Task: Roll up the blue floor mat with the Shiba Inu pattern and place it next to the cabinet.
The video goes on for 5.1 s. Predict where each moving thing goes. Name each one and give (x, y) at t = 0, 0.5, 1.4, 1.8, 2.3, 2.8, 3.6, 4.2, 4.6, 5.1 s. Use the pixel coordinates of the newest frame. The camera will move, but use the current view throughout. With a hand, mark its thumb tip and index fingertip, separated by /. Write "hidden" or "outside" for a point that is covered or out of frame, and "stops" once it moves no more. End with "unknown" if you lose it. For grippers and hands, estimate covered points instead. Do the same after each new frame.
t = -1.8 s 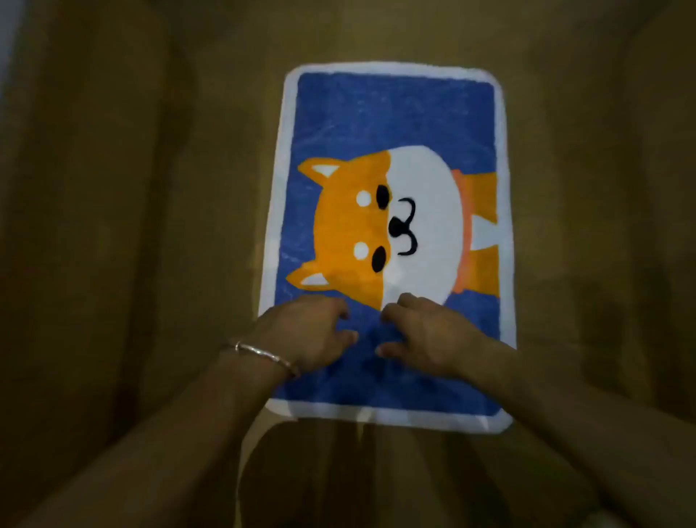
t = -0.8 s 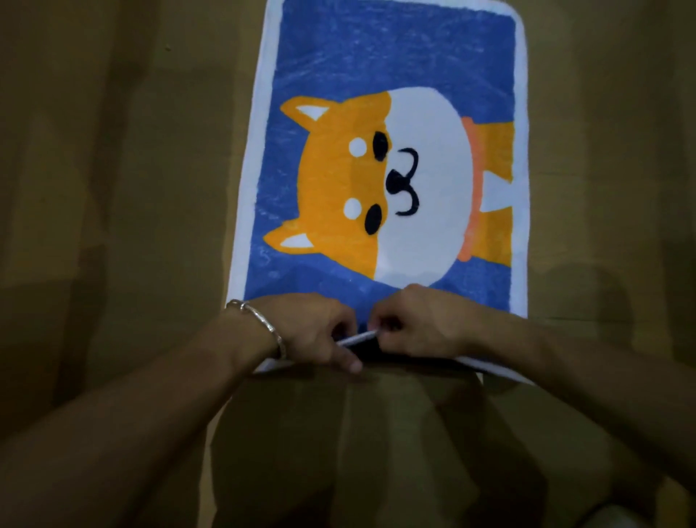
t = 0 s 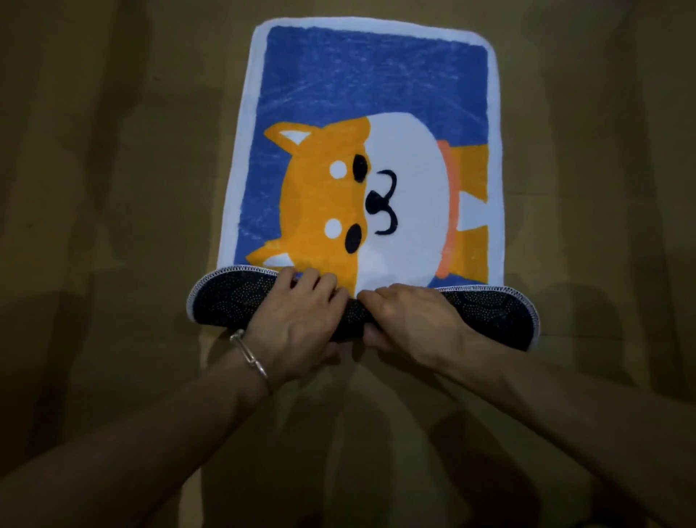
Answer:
blue Shiba Inu floor mat: (368, 196) (368, 197) (371, 195) (370, 197) (367, 208) (367, 215) (375, 224) (376, 241) (378, 240) (385, 231)
left hand: (333, 351)/(324, 307) (320, 329)/(326, 310) (346, 324)/(356, 299) (356, 310)/(361, 286) (345, 325)/(356, 303) (352, 333)/(371, 285) (362, 335)/(378, 285) (373, 371)/(386, 317) (365, 347)/(381, 308) (362, 336)/(386, 277)
right hand: (361, 317)/(366, 303) (377, 324)/(370, 304) (386, 329)/(386, 314) (388, 327)/(385, 314) (388, 321)/(382, 298) (387, 346)/(380, 316) (386, 328)/(387, 287) (398, 354)/(392, 310) (402, 355)/(404, 317) (396, 340)/(401, 298)

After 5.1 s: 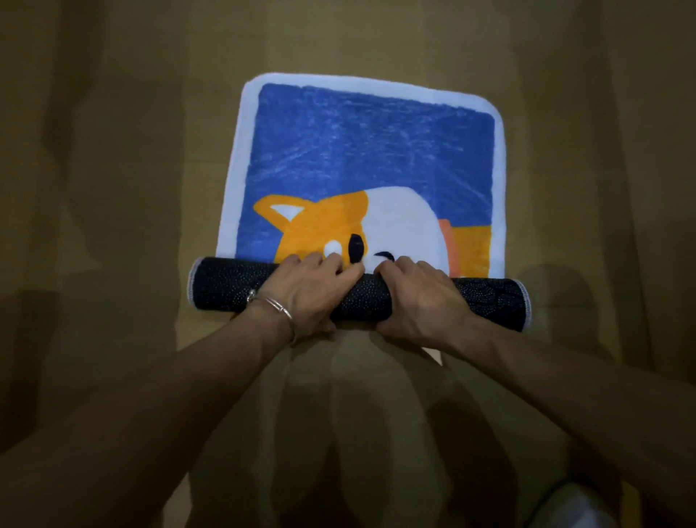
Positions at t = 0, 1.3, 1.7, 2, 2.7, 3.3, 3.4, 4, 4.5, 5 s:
blue Shiba Inu floor mat: (362, 212) (352, 223) (354, 228) (348, 234) (354, 241) (349, 259) (349, 261) (351, 276) (351, 281) (347, 275)
left hand: (340, 317)/(362, 257) (348, 312)/(353, 266) (348, 319)/(351, 269) (352, 321)/(357, 266) (349, 303)/(349, 255) (349, 304)/(345, 250) (351, 309)/(348, 247) (342, 325)/(352, 240) (340, 325)/(335, 254) (340, 306)/(333, 242)
right hand: (374, 318)/(379, 277) (379, 306)/(370, 261) (373, 319)/(362, 272) (366, 314)/(361, 262) (361, 308)/(361, 258) (365, 305)/(352, 236) (364, 303)/(353, 238) (360, 315)/(351, 249) (358, 323)/(359, 252) (355, 307)/(350, 245)

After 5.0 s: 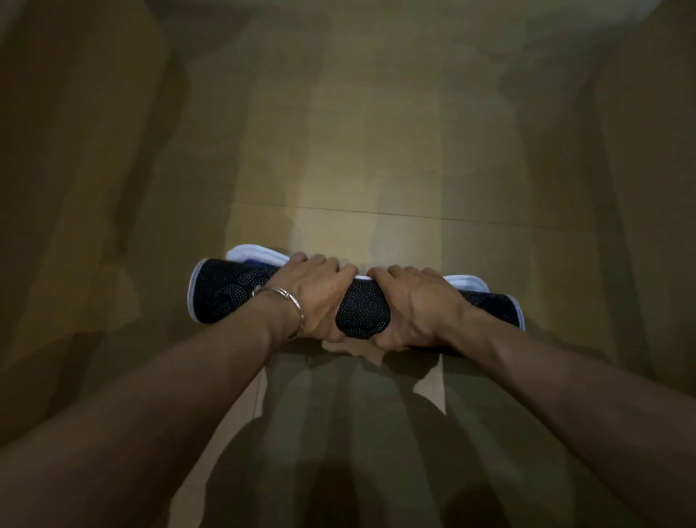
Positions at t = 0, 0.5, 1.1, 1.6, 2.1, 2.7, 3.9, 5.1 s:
blue Shiba Inu floor mat: (361, 305) hidden hidden hidden hidden hidden hidden outside

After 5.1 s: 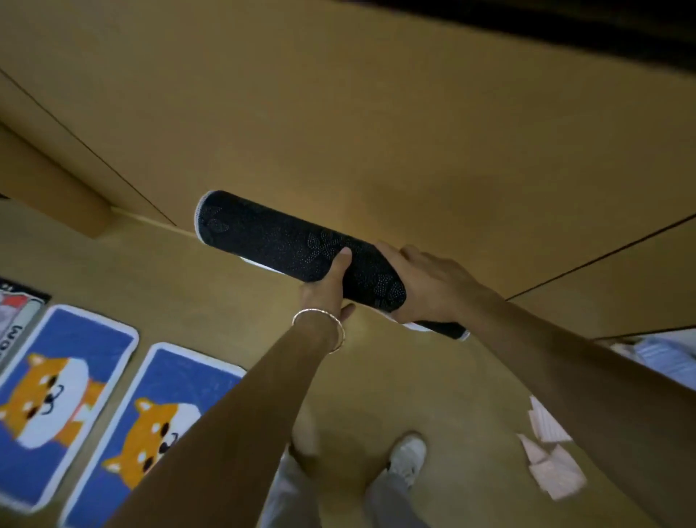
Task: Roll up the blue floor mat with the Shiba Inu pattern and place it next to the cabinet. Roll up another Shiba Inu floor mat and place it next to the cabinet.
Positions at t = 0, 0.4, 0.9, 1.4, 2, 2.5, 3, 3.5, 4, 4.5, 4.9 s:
blue Shiba Inu floor mat: (332, 261) (333, 302) (355, 307) (400, 317) (409, 320) (447, 333) (471, 341) (463, 340) (463, 340) hidden hidden
left hand: (346, 251)/(336, 267) (344, 297)/(339, 305) (362, 303)/(359, 305) (412, 320)/(411, 323) (394, 327)/(389, 302) (425, 332)/(435, 313) (438, 339)/(453, 318) (390, 327)/(392, 307) (314, 316)/(314, 299) (167, 365)/(165, 343) outside
right hand: (384, 311)/(374, 236) (359, 323)/(354, 289) (375, 321)/(373, 294) (410, 336)/(412, 309) (425, 333)/(423, 309) (465, 348)/(465, 324) (481, 355)/(491, 330) (403, 339)/(406, 330) (342, 339)/(344, 325) (184, 373)/(186, 357) (16, 452)/(27, 430)

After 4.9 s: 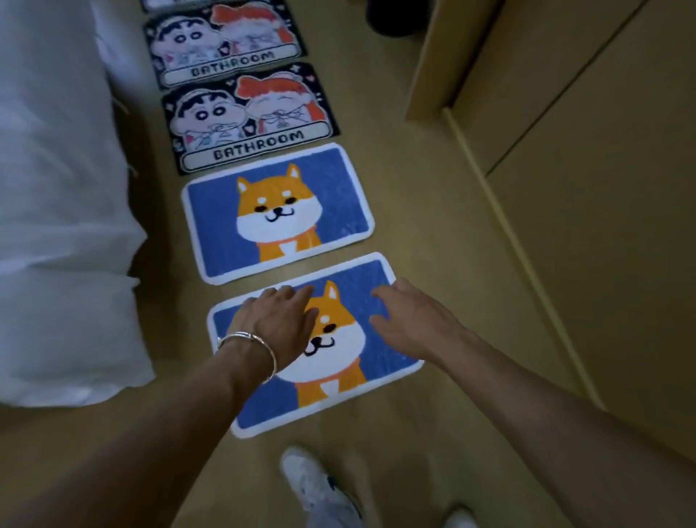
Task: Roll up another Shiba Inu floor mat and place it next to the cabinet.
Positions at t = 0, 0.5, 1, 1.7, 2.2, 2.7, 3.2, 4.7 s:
blue Shiba Inu floor mat: (318, 342) (318, 342) (318, 342) (319, 346) (302, 348) (306, 365) (306, 370) (314, 335)
left hand: (320, 302)/(315, 275) (305, 339)/(292, 329) (314, 374)/(299, 364) (335, 411)/(325, 375) (287, 398)/(272, 388) (279, 414)/(265, 423) (273, 412)/(254, 432) (355, 408)/(347, 398)
right hand: (371, 311)/(373, 288) (342, 336)/(339, 321) (323, 348)/(322, 331) (314, 317)/(316, 285) (322, 312)/(328, 290) (333, 335)/(339, 307) (340, 324)/(340, 322) (360, 394)/(361, 390)

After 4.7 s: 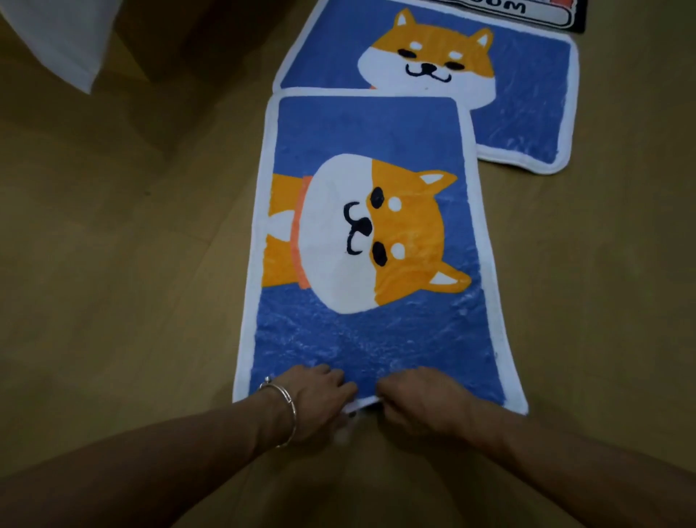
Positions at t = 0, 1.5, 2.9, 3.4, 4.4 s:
blue Shiba Inu floor mat: (372, 240) (355, 279) (348, 276) (355, 279) (354, 288)
left hand: (352, 412)/(348, 386) (329, 423)/(338, 378) (327, 389)/(335, 383) (339, 395)/(354, 373) (343, 399)/(348, 375)
right hand: (378, 398)/(382, 393) (366, 391)/(372, 373) (367, 394)/(365, 379) (370, 406)/(373, 388) (379, 403)/(373, 376)

